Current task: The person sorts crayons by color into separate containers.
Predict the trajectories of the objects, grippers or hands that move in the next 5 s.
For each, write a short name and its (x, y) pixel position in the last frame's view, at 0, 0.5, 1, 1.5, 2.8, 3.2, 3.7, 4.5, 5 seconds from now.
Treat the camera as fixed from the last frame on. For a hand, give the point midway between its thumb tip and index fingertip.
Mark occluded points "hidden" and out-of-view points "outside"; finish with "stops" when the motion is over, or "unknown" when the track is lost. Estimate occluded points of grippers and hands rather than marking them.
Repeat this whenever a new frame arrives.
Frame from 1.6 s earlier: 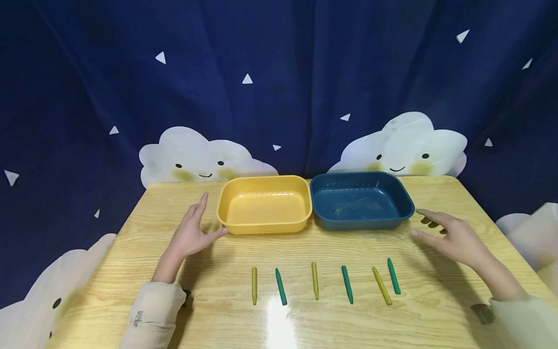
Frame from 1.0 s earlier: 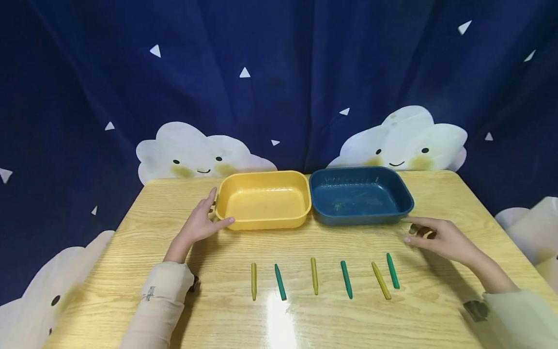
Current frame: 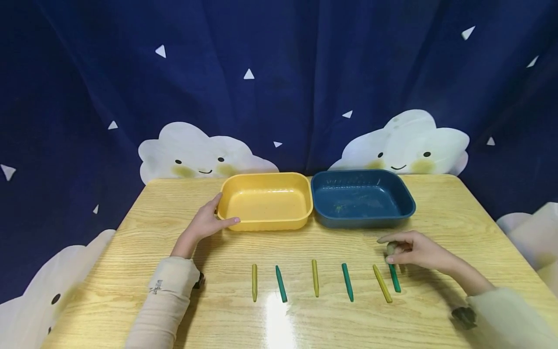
yellow crayon: (383, 284) (383, 284) (384, 286) (385, 285) (372, 248) (367, 236) (354, 217) (332, 187) (321, 169)
right hand: (385, 249) (374, 261) (372, 273) (374, 272) (367, 235) (362, 220) (351, 203) (331, 174) (321, 157)

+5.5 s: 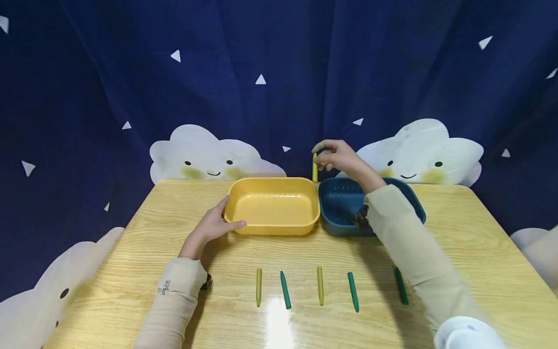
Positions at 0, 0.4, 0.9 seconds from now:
yellow crayon: (315, 168) (300, 165) (282, 165)
right hand: (315, 155) (301, 154) (284, 153)

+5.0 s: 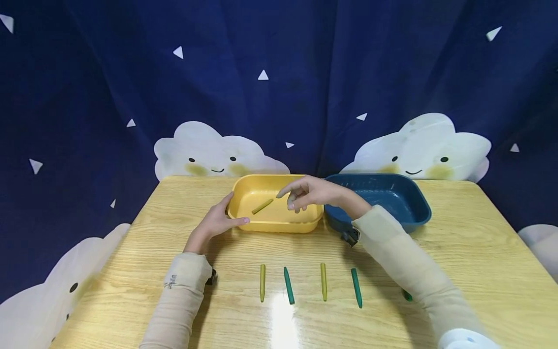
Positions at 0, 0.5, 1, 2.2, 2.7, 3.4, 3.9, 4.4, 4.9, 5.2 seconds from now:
yellow crayon: (323, 281) (323, 281) (323, 281) (323, 281) (323, 281) (319, 275) (317, 264) (312, 235) (297, 196) (287, 177)
right hand: (286, 202) (298, 215) (307, 228) (323, 264) (326, 268) (327, 264) (325, 251) (320, 224) (306, 185) (296, 168)

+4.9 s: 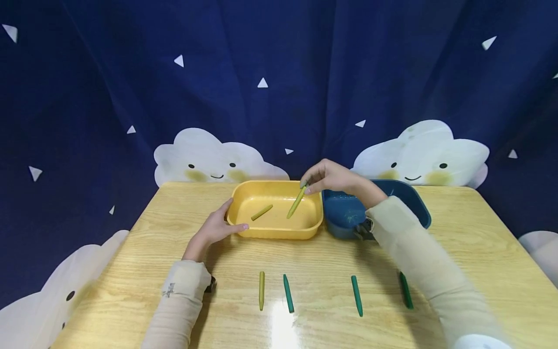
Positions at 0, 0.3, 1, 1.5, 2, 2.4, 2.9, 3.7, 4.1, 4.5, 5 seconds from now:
yellow crayon: (296, 202) (286, 183) (266, 171) (255, 178) (252, 190) (250, 200) (250, 206) (252, 212) stops
right hand: (305, 191) (295, 174) (277, 162) (265, 170) (261, 183) (260, 192) (260, 199) (262, 200) (261, 190) stops

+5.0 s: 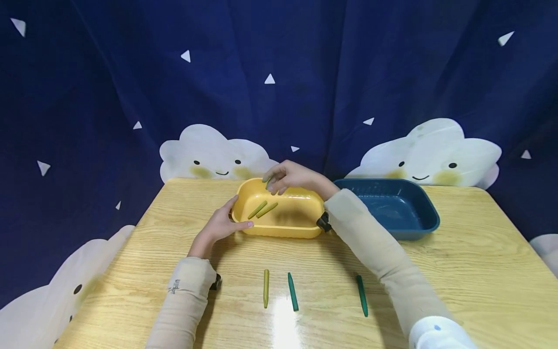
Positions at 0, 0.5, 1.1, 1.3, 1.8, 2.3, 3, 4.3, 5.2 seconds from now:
yellow crayon: (266, 288) (266, 288) (266, 288) (266, 288) (266, 288) (266, 288) (266, 288) (266, 279) (267, 260)
right hand: (269, 187) (271, 194) (277, 209) (277, 213) (274, 234) (266, 266) (268, 277) (271, 271) (273, 251)

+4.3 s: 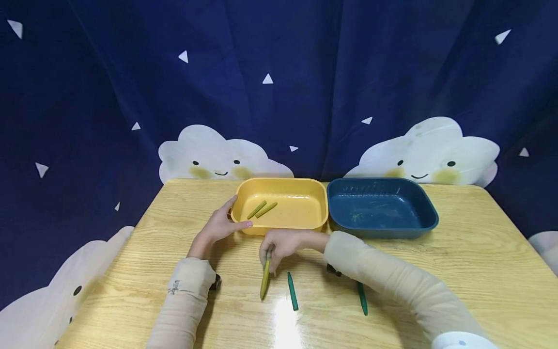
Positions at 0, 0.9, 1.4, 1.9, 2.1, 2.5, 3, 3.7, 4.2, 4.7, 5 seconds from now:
yellow crayon: (265, 278) (266, 260) (267, 241) (271, 218) (271, 209) (272, 192) (268, 176) (262, 181) (259, 192) (256, 198) (256, 201)
right hand: (270, 270) (272, 251) (274, 231) (278, 210) (279, 200) (280, 184) (276, 168) (271, 175) (268, 187) (265, 193) (265, 194)

